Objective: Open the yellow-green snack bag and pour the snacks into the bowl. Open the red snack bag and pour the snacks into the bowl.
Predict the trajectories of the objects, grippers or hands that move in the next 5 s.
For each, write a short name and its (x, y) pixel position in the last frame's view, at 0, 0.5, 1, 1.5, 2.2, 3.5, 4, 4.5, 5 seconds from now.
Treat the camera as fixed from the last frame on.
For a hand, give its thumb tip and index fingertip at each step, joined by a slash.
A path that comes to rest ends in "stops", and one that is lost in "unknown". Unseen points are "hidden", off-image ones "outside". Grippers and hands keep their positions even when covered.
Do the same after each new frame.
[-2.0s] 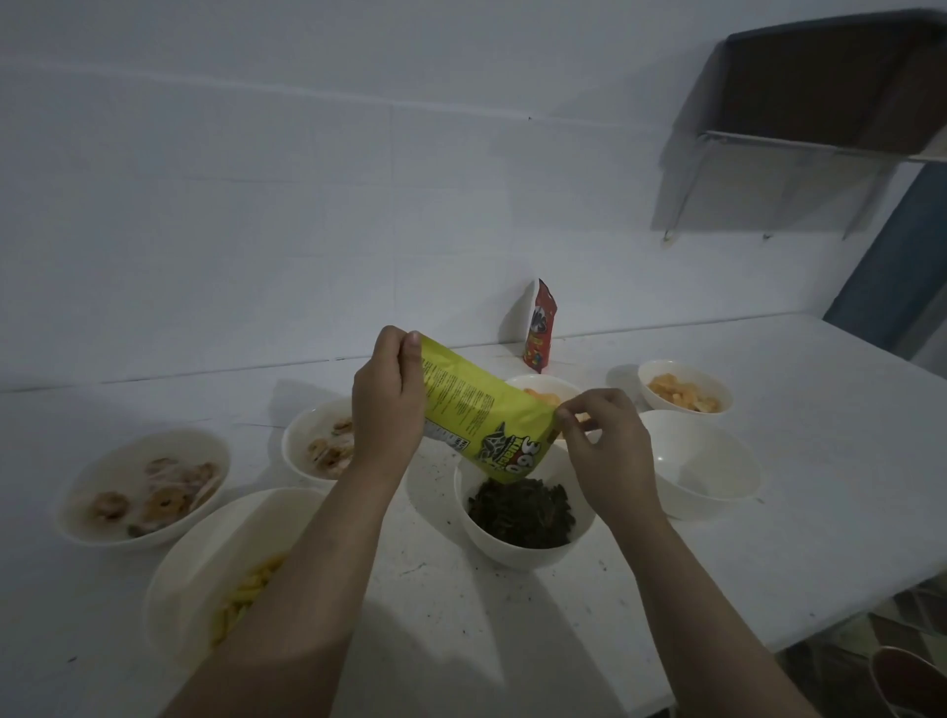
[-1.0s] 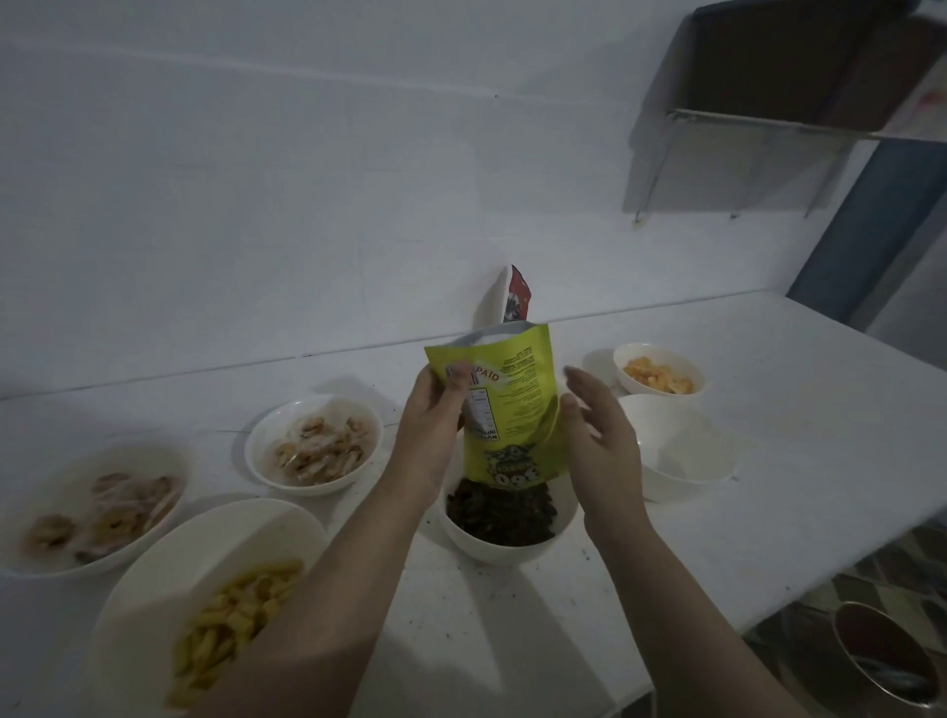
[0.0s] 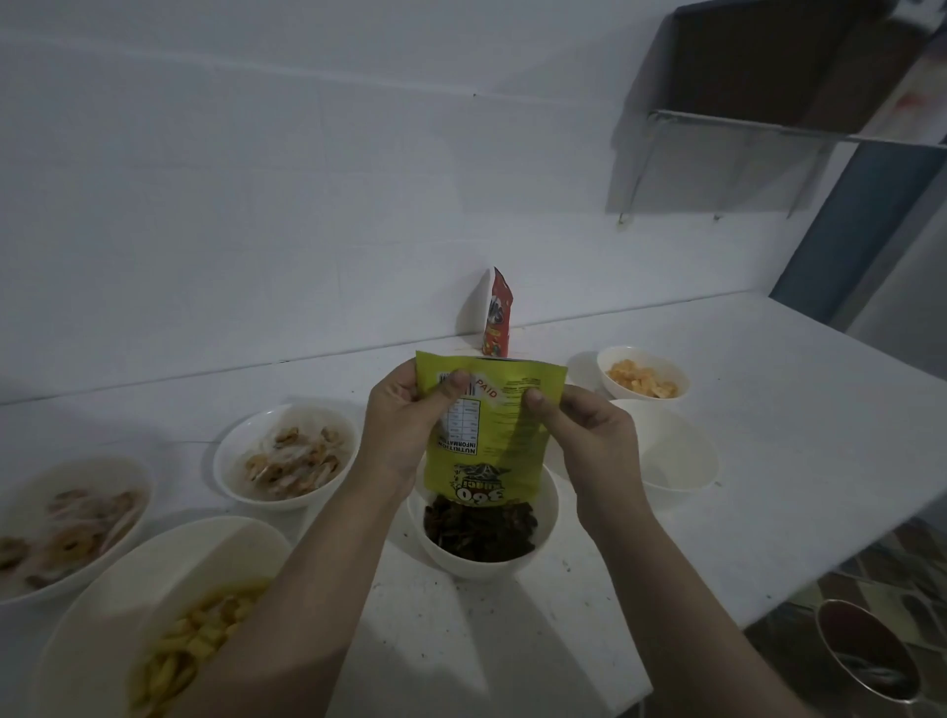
yellow-green snack bag: (488, 428) (493, 409) (508, 398) (496, 409) (445, 360) outside outside (891, 652) outside
left hand: (466, 377)/(465, 369) (471, 388)/(477, 368) (474, 447)/(480, 422) (467, 349)/(475, 341) (380, 343)/(384, 342) outside outside (885, 610)/(893, 609) outside
right hand: (531, 393)/(525, 381) (532, 369)/(527, 370) (552, 355)/(546, 352) (497, 396)/(499, 380) (511, 405)/(509, 394) outside outside (923, 665)/(917, 671) outside

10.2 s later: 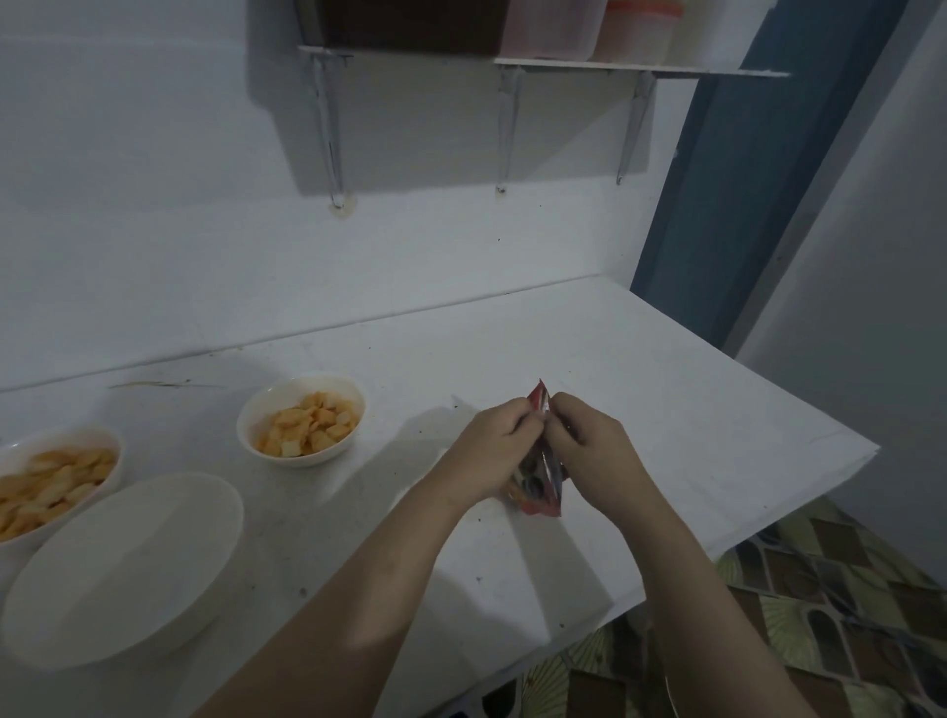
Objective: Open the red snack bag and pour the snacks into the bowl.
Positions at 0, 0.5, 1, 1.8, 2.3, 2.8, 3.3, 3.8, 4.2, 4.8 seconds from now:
red Nips candy bag: (540, 456) (531, 451) (534, 459) (544, 426) (542, 430) (526, 411) (495, 410) (418, 404) (147, 415) outside
left hand: (539, 413)/(531, 441) (531, 404)/(522, 431) (532, 417)/(521, 435) (536, 397)/(526, 432) (535, 443)/(516, 395) (470, 396)/(492, 416) (446, 399)/(485, 399) (376, 373)/(401, 381) (98, 380)/(137, 386) outside
right hand: (553, 419)/(566, 441) (544, 411)/(552, 436) (543, 413)/(559, 443) (562, 398)/(565, 439) (590, 406)/(580, 431) (584, 381)/(565, 405) (529, 410)/(536, 439) (453, 362)/(482, 407) (149, 358)/(190, 416) outside

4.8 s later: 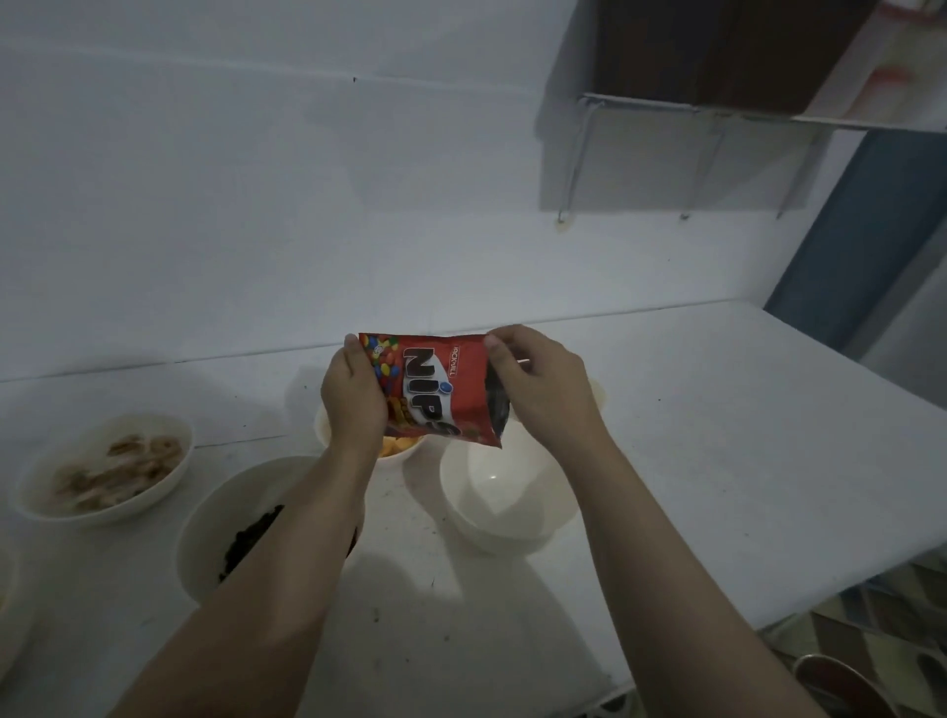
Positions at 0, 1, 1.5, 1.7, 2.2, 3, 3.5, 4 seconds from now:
red Nips candy bag: (434, 386) (455, 409) (460, 412) (458, 415) (467, 412) (491, 423) (520, 418) (519, 416)
left hand: (347, 335)/(380, 352) (380, 339)/(391, 361) (390, 341)/(399, 366) (393, 337)/(402, 365) (410, 337)/(410, 364) (470, 360)/(454, 378) (505, 378)/(500, 364) (504, 372)/(502, 358)
right hand: (495, 332)/(482, 338) (531, 387)/(522, 389) (532, 401)/(520, 398) (532, 403)/(520, 400) (542, 405)/(533, 400) (517, 389)/(502, 385) (576, 396)/(571, 377) (583, 389)/(573, 371)

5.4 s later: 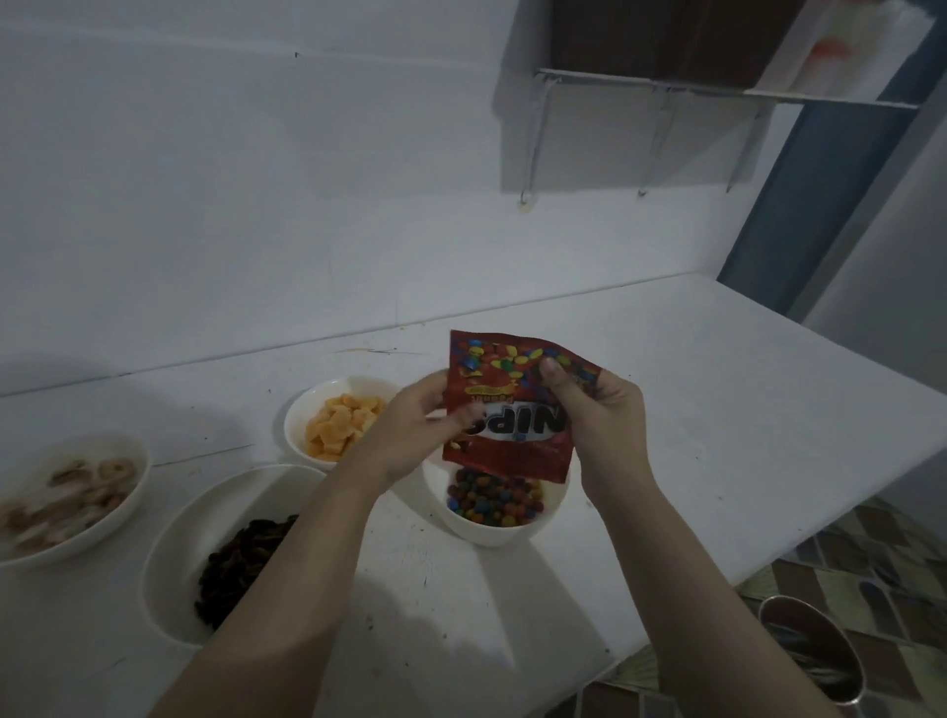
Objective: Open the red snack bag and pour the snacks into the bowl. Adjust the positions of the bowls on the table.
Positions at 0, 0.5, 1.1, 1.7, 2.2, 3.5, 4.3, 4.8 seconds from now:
red Nips candy bag: (512, 406) (547, 344) outside (944, 652) (822, 658) hidden hidden hidden
small white bowl of wrapped snacks: (62, 500) (62, 500) (62, 500) (62, 500) (62, 500) (62, 500) (62, 500) (84, 446)
left hand: (486, 397)/(483, 375) (493, 338)/(502, 327) (884, 486)/(895, 487) (904, 581)/(905, 580) (803, 613)/(804, 612) (566, 499)/(590, 494) outside outside
right hand: (546, 360)/(536, 362) (593, 403)/(591, 392) outside outside (852, 664)/(848, 681) (683, 516)/(690, 525) outside (57, 488)/(50, 490)

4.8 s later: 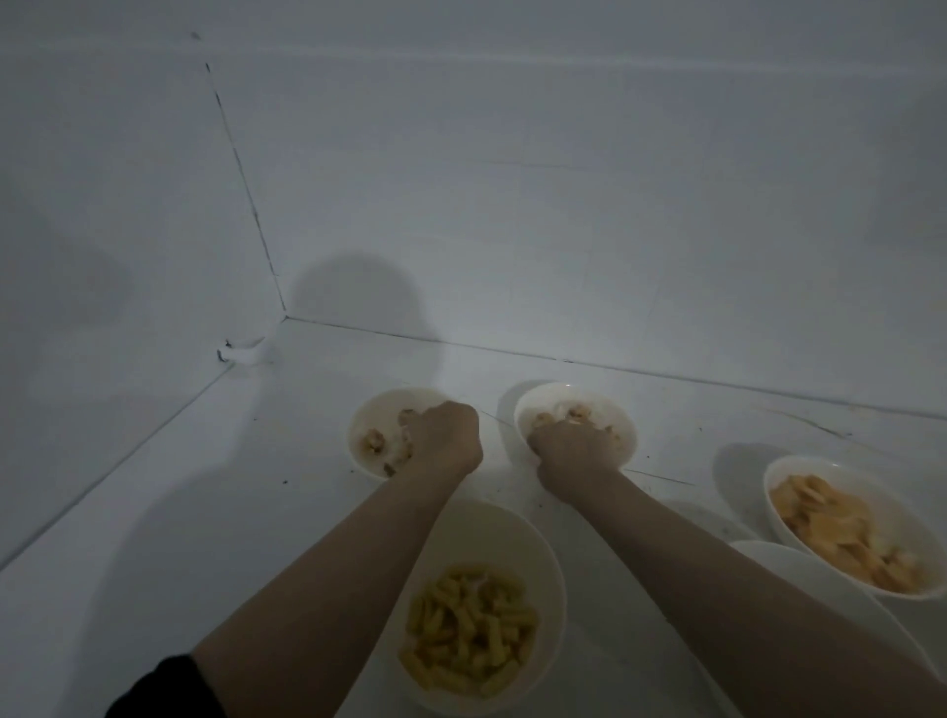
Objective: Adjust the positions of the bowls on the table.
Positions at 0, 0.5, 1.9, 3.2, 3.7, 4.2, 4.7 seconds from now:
large white bowl of dark snacks: (806, 622) (806, 622) (806, 622) (806, 622) (806, 622) (807, 582) (815, 520)
large white bowl for colorful candies: outside outside outside outside outside outside (930, 540)
small white bowl of wrapped snacks: (400, 432) (532, 382) (550, 393) stops
small white bowl of wrapped snacks: (576, 426) (659, 401) (669, 411) stops
small white bowl of orange crackers: (854, 526) (854, 526) (829, 518) (812, 426) (827, 437) stops
left hand: (452, 439)/(457, 443) (552, 412)/(557, 415) outside/(932, 543) (835, 468)/(830, 452) outside (885, 632)/(864, 593) (850, 575)/(856, 553)
right hand: (560, 457)/(546, 452) (650, 430)/(636, 416) outside (946, 477)/(907, 468) outside outside outside/(925, 576)

